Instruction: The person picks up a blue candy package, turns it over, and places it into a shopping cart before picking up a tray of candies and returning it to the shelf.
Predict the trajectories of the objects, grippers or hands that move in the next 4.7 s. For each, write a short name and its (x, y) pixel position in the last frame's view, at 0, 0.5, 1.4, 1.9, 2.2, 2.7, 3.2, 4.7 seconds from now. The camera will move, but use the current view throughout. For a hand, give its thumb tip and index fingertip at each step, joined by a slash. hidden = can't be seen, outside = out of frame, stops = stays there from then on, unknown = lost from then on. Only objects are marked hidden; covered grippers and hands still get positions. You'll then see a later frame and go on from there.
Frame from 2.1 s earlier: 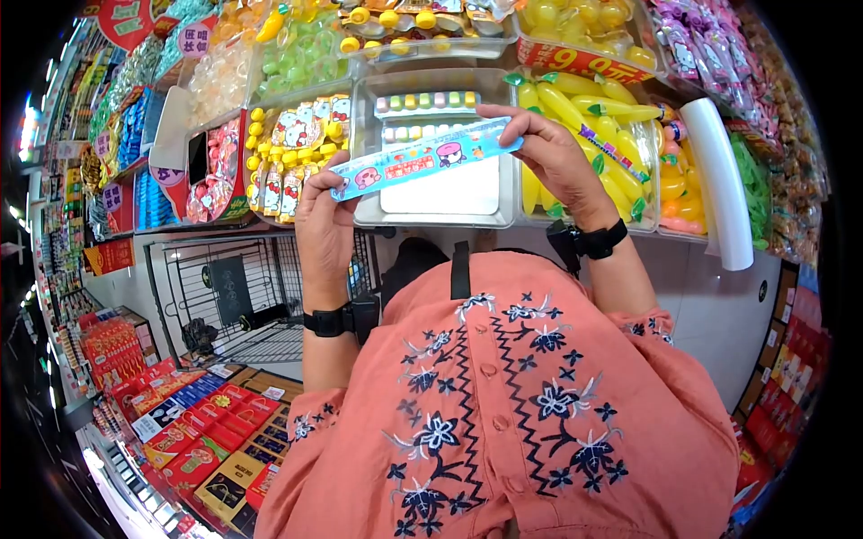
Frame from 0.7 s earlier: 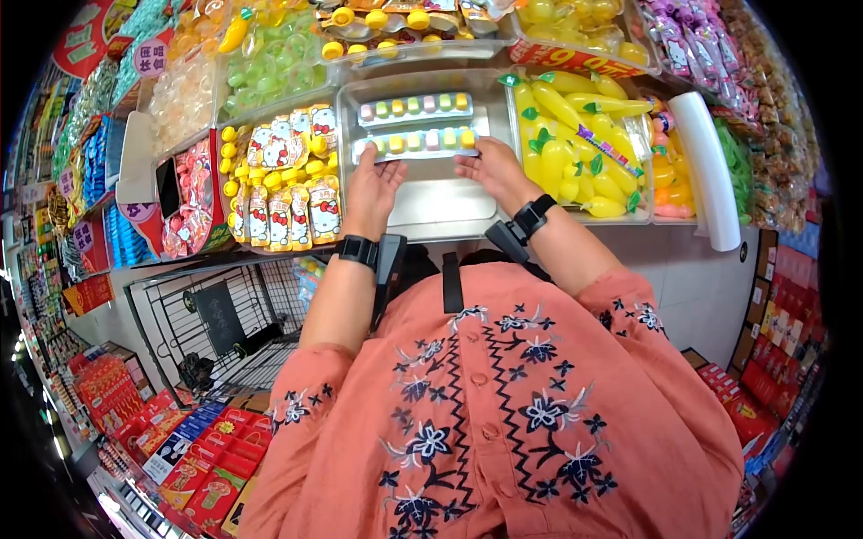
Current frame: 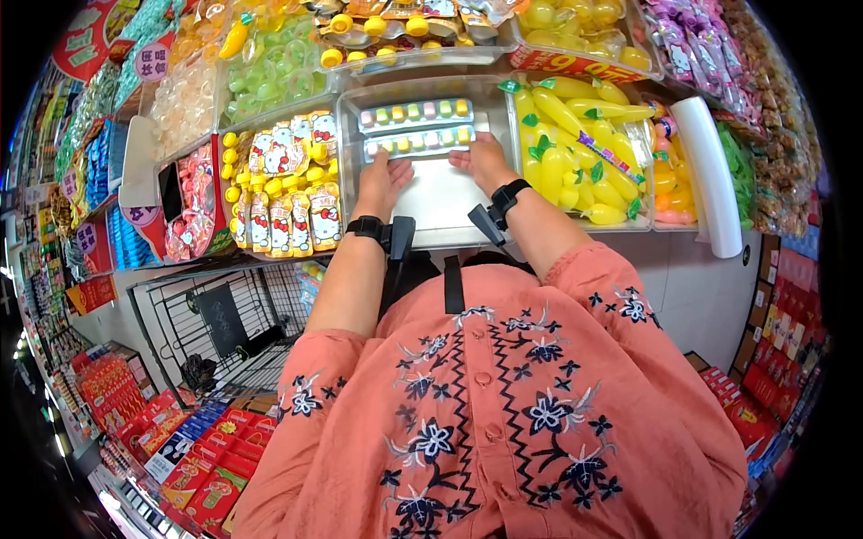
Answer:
long blue blister pack of pastel candies: (313, 275) (313, 275) (313, 275) (313, 275) (313, 275) (319, 278) (313, 274) (360, 213)
left hand: (383, 148)/(392, 153) (384, 150)/(392, 152) (386, 157)/(395, 159) (317, 190)/(337, 187) (251, 298)/(259, 293) (324, 281)/(328, 288) (334, 270)/(316, 284) (332, 245)/(362, 220)
right hand: (467, 145)/(467, 133) (471, 147)/(472, 136) (463, 155)/(463, 148) (439, 157)/(433, 162) (388, 177)/(382, 186) (339, 238)/(342, 245) (343, 246)/(345, 251) (353, 158)/(347, 163)

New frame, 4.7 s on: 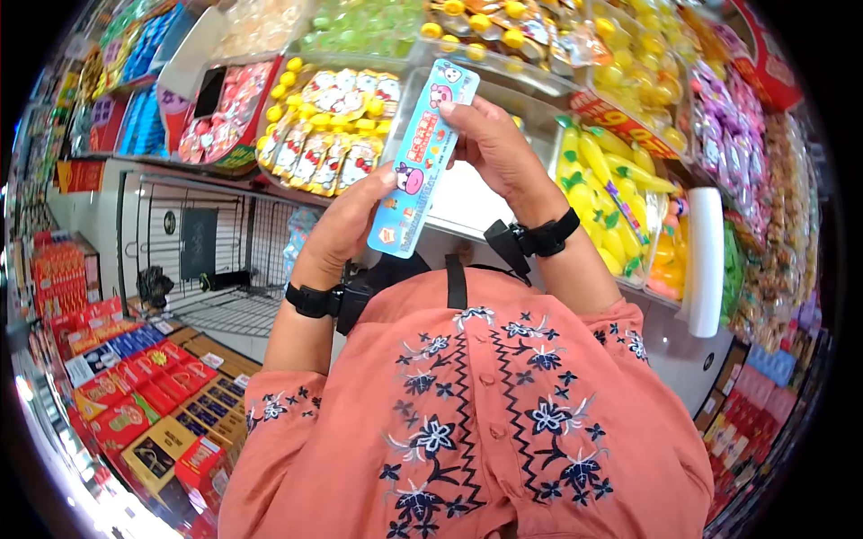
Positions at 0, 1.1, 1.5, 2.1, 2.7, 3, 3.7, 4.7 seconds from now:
long blue blister pack of pastel candies: (422, 156) (457, 150) (435, 155) (425, 188) (426, 190) (425, 190) (444, 161) (488, 144)
left hand: (392, 168)/(419, 165) (383, 162)/(397, 148) (346, 129)/(364, 123) (354, 118)/(378, 121) (355, 123)/(377, 122) (356, 123)/(381, 121) (434, 149)/(443, 132) (497, 136)/(500, 126)
right hand: (450, 101)/(434, 107) (539, 134)/(511, 129) (519, 160)/(497, 156) (478, 235)/(457, 214) (478, 233)/(458, 215) (480, 233)/(460, 214) (483, 208)/(464, 198) (482, 152)/(473, 149)

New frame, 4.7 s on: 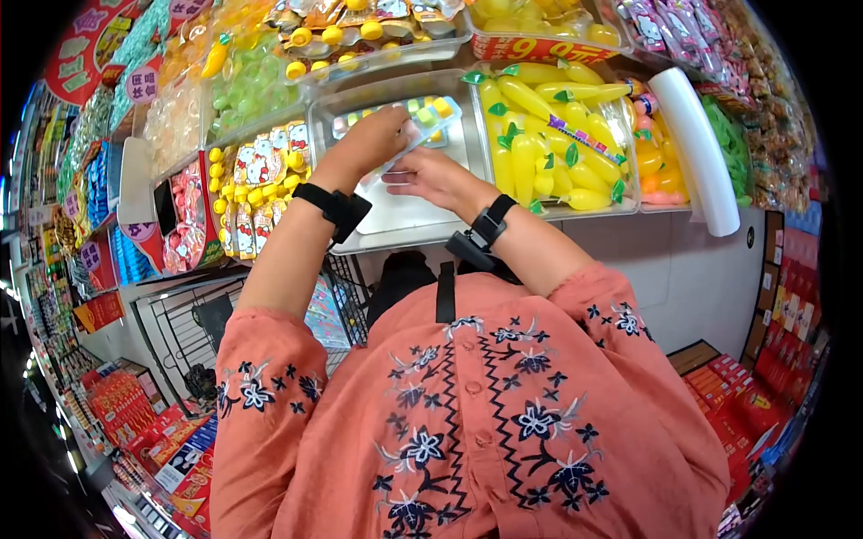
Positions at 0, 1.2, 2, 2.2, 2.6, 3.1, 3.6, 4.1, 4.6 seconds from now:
long blue blister pack of pastel candies: (409, 141) (398, 141) (393, 140) stops
left hand: (405, 134)/(405, 121) (396, 144)/(401, 131) (396, 149)/(401, 130) (391, 146)/(393, 123) (338, 182)/(322, 160) (250, 284)/(239, 275) (276, 320)/(280, 318) (317, 324)/(321, 331) (333, 334)/(339, 334)
right hand: (396, 159)/(387, 159) (397, 155)/(385, 157) (400, 152)/(386, 155) (400, 155)/(388, 159) (406, 155)/(400, 157) (373, 158)/(360, 166) (286, 307)/(294, 310) (302, 306)/(309, 310) (303, 321)/(310, 322)

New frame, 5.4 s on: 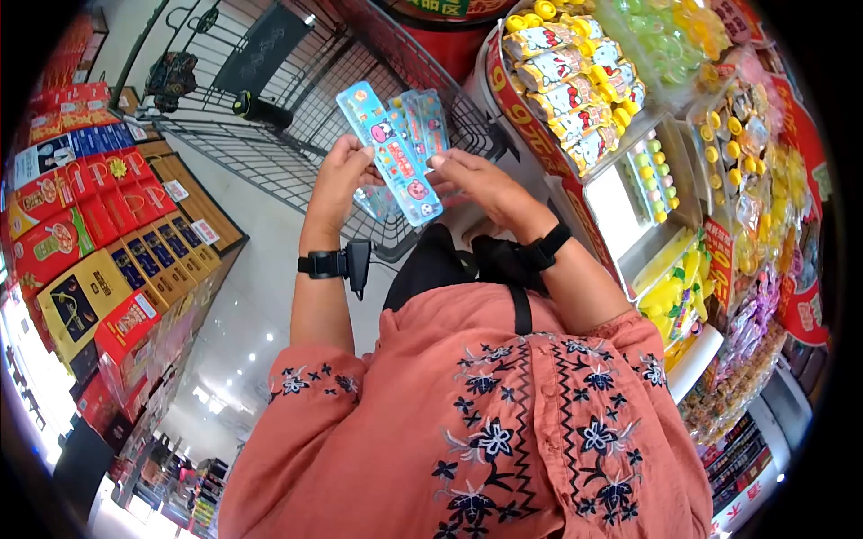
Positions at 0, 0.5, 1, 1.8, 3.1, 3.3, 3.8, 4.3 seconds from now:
long blue blister pack of pastel candies: (390, 151) (450, 105) (632, 182) (656, 214) (639, 212) (635, 208) (628, 203) (651, 215)
left hand: (371, 147)/(374, 146) (446, 114)/(454, 81) (580, 138)/(593, 118) (648, 154)/(652, 146) (636, 190)/(633, 175) (631, 187)/(625, 172) (625, 184)/(610, 163) (663, 194)/(644, 180)
right hand: (438, 157)/(428, 168) (529, 173)/(514, 162) (660, 245)/(660, 204) (691, 252)/(666, 233) (653, 248)/(652, 234) (650, 245)/(649, 232) (648, 238)/(646, 227) (672, 245)/(664, 236)

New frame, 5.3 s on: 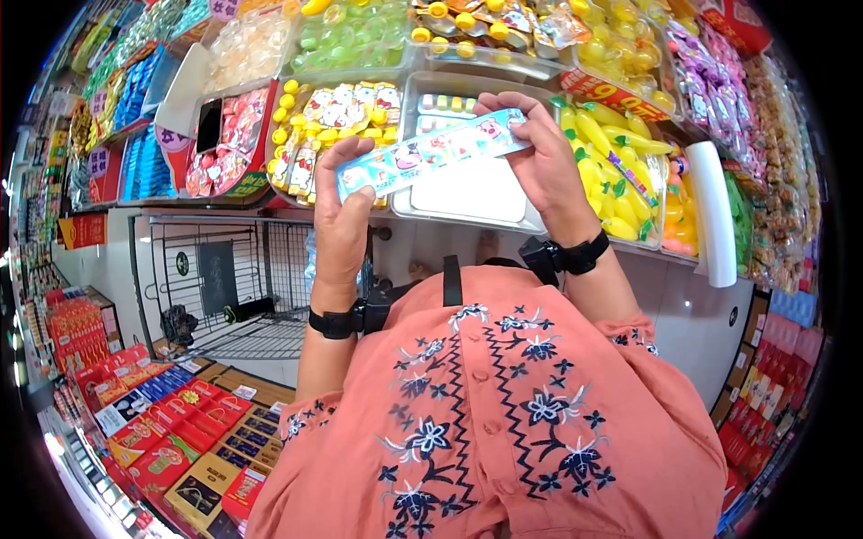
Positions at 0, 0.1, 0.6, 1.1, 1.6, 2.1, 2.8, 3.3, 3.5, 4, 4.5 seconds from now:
long blue blister pack of pastel candies: (431, 152) (428, 153) (414, 160) (411, 159) (409, 159) (412, 161) (412, 159) (409, 160) (409, 161) (409, 162) (430, 159)
left hand: (369, 192)/(356, 142) (363, 197)/(345, 145) (344, 209)/(321, 157) (343, 207)/(319, 153) (344, 201)/(323, 151) (350, 203)/(328, 153) (355, 207)/(336, 157) (346, 201)/(331, 151) (346, 201)/(331, 150) (343, 197)/(328, 149) (370, 179)/(360, 133)
right hand: (518, 124)/(503, 99) (514, 126)/(498, 97) (503, 131)/(482, 98) (502, 127)/(480, 96) (497, 125)/(476, 99) unknown

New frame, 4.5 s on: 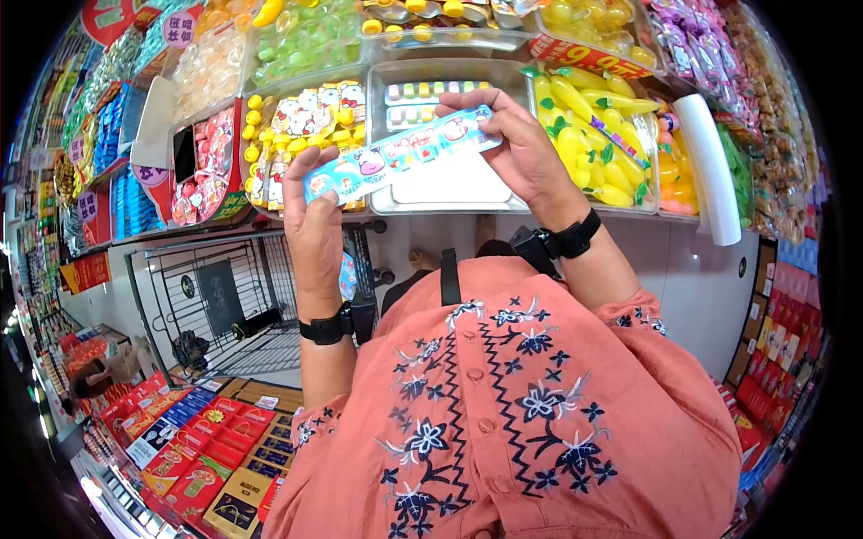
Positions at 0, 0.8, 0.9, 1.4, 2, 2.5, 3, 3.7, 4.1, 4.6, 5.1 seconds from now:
long blue blister pack of pastel candies: (401, 154) (441, 150) (445, 147) (444, 144) (444, 146) (443, 145) (430, 149) stops
left hand: (330, 194)/(313, 148) (388, 143)/(389, 132) (397, 133)/(400, 132) (412, 132)/(414, 145) (422, 145)/(414, 153) (420, 147)/(407, 146) (419, 149)/(407, 146) (273, 250)/(282, 245) (322, 278)/(325, 279) (346, 251)/(331, 257) (333, 262)/(332, 265)
right hand: (486, 124)/(465, 101) (492, 134)/(487, 133) (493, 133)/(488, 135) (486, 134)/(483, 144) (482, 138)/(487, 145) (480, 146)/(488, 149) (478, 150)/(485, 155) (367, 179)/(367, 187) (325, 267)/(334, 268) (353, 255)/(360, 258) (348, 257)/(355, 260)

